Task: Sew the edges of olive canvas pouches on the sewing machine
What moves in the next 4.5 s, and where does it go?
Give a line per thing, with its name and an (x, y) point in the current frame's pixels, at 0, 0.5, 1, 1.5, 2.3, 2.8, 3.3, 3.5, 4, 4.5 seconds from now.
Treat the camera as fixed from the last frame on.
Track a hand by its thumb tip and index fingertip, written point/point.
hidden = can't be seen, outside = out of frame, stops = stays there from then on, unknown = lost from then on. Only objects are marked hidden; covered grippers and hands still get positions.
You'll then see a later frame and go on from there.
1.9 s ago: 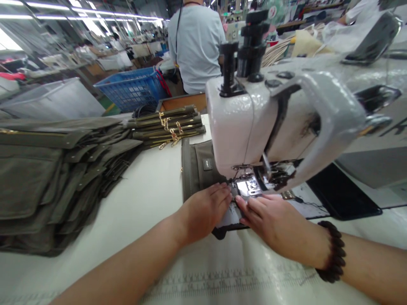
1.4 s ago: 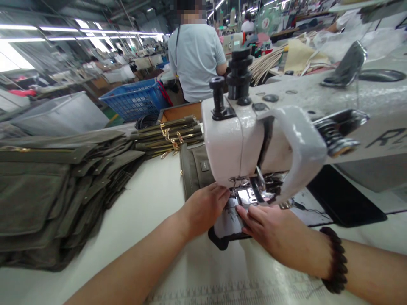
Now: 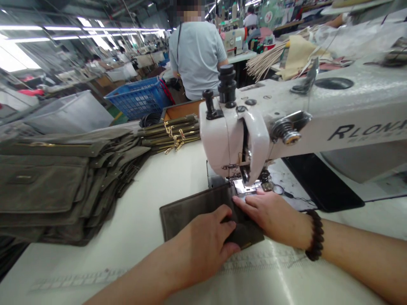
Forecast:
olive canvas zip pouch: (200, 216) (201, 227) (200, 220) (195, 200) (190, 188) (191, 179) (193, 186) (195, 183) stops
left hand: (240, 247)/(238, 228) (229, 246)/(238, 224) (233, 240)/(242, 224) (229, 213)/(236, 203) (225, 192)/(232, 191) (225, 190)/(234, 189) (224, 203)/(230, 195) (225, 206)/(229, 198) (224, 202)/(228, 199) (223, 201)/(228, 197)
right hand: (249, 212)/(233, 199) (264, 242)/(255, 234) (261, 248)/(264, 249) (252, 210)/(253, 215) (247, 193)/(245, 190) (255, 206)/(265, 205) (248, 196)/(241, 193) (251, 196)/(242, 195) (248, 194)/(241, 194) (249, 197)/(242, 198)

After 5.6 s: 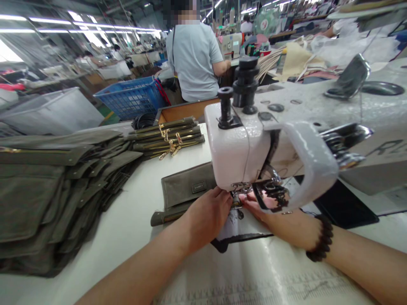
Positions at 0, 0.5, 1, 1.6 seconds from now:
olive canvas zip pouch: (192, 190) (193, 190) (190, 218) (194, 250)
left hand: (225, 208)/(232, 200) (226, 211)/(231, 203) (220, 246)/(229, 239) outside/(228, 291)
right hand: (259, 203)/(239, 199) (258, 207)/(242, 204) (254, 237)/(261, 231) outside/(259, 291)

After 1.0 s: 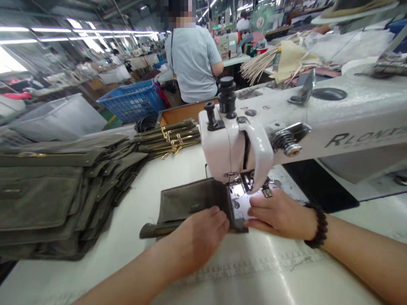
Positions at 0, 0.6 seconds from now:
olive canvas zip pouch: (192, 208) (196, 232)
left hand: (219, 230)/(227, 225) (216, 274)/(225, 263)
right hand: (247, 220)/(254, 216) (266, 290)/(252, 263)

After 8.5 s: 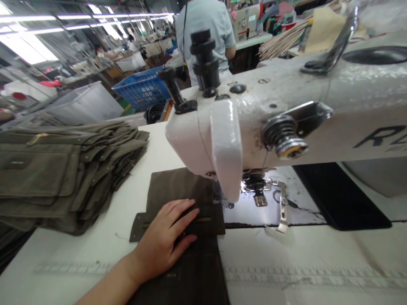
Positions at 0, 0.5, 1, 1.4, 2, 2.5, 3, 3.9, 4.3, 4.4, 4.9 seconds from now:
olive canvas zip pouch: (184, 237) (184, 239) (180, 260) hidden outside outside outside outside outside outside outside
left hand: (190, 232)/(199, 212) (191, 233)/(199, 213) (192, 237)/(199, 218) outside (164, 286)/(189, 254) (167, 241)/(172, 237) (194, 250)/(205, 233) (208, 241)/(205, 241) (210, 244)/(206, 241) (210, 243)/(206, 241) (204, 233)/(201, 232)

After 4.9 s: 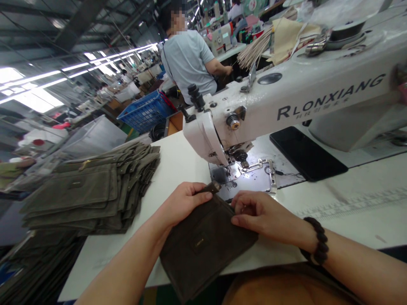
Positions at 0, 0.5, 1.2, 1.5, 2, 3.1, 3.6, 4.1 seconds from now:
olive canvas zip pouch: (205, 241) (203, 245) (199, 251) (204, 238) (206, 227) (207, 202) (210, 194) (212, 198)
left hand: (215, 197)/(214, 201) (214, 196)/(212, 202) (211, 201)/(210, 206) (216, 193)/(214, 199) (221, 186)/(223, 190) unknown
right hand: (232, 220)/(239, 221) (233, 221)/(244, 225) (234, 231)/(235, 218) (242, 217)/(226, 215) (242, 213)/(236, 212) (234, 189)/(228, 189) (239, 188)/(235, 189) (239, 193)/(235, 192)

